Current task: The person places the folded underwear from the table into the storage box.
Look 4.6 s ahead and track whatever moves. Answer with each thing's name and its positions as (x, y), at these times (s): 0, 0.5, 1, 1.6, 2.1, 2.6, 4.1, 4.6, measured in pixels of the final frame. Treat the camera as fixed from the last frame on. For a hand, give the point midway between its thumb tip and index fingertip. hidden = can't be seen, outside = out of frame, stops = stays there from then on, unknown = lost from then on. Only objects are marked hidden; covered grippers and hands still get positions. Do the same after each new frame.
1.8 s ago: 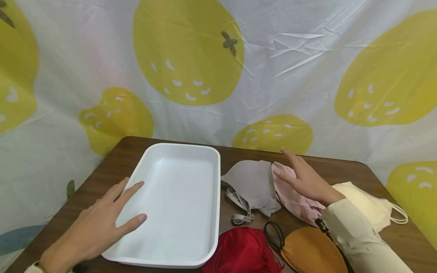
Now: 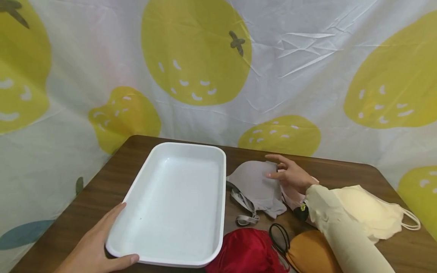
gray folded bra: (257, 186) (257, 186) (255, 187) (257, 184) (261, 177) (262, 159) (220, 141) (202, 158)
right hand: (266, 165) (261, 170) (258, 172) (262, 169) (267, 161) (267, 146) (232, 129) (215, 144)

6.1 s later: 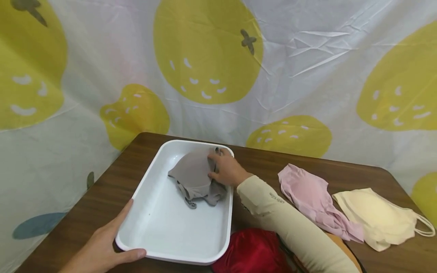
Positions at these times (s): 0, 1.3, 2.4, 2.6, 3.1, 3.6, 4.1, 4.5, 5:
gray folded bra: (196, 174) (208, 183) stops
red satin bra: (251, 253) (251, 253) (251, 253) (251, 253) (255, 257) (262, 256) (270, 251) (274, 246) (269, 230)
right hand: (212, 163) (239, 180) (250, 243) (250, 244) (254, 248) (261, 246) (266, 234) (269, 228) (268, 210)

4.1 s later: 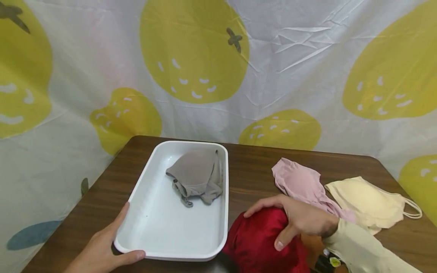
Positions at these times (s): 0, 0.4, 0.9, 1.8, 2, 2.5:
red satin bra: (264, 242) (268, 236) (262, 221) (229, 178) (223, 168) (206, 148)
right hand: (260, 226) (262, 219) (260, 202) (235, 160) (230, 150) (215, 131)

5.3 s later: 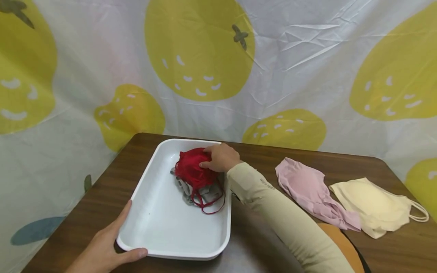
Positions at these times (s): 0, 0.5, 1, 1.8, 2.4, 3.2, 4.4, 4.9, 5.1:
pink folded bra: (309, 191) (309, 191) (309, 191) (309, 191) (309, 191) (303, 187) (301, 180) (296, 175) (295, 172)
right hand: (205, 156) (210, 152) (234, 161) (284, 164) (301, 169) (300, 173) (297, 161) (295, 157) (295, 154)

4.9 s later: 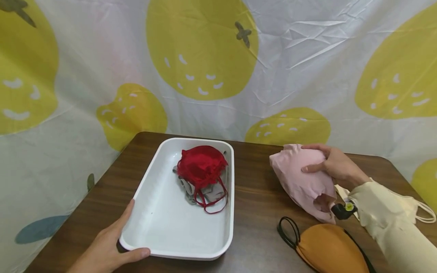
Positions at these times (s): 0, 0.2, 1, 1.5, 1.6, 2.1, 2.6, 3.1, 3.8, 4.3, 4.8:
pink folded bra: (302, 177) (301, 175) (292, 171) (290, 168) (288, 167) (281, 166) (273, 166) (268, 162) (257, 159) (248, 161) (235, 157)
right hand: (298, 157) (298, 153) (294, 147) (290, 143) (289, 143) (284, 141) (280, 141) (274, 140) (266, 135) (255, 135) (241, 133)

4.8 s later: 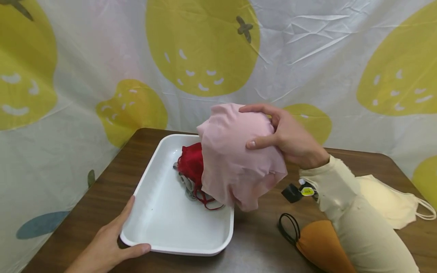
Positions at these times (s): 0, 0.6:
pink folded bra: (239, 153) (227, 153)
right hand: (243, 130) (231, 128)

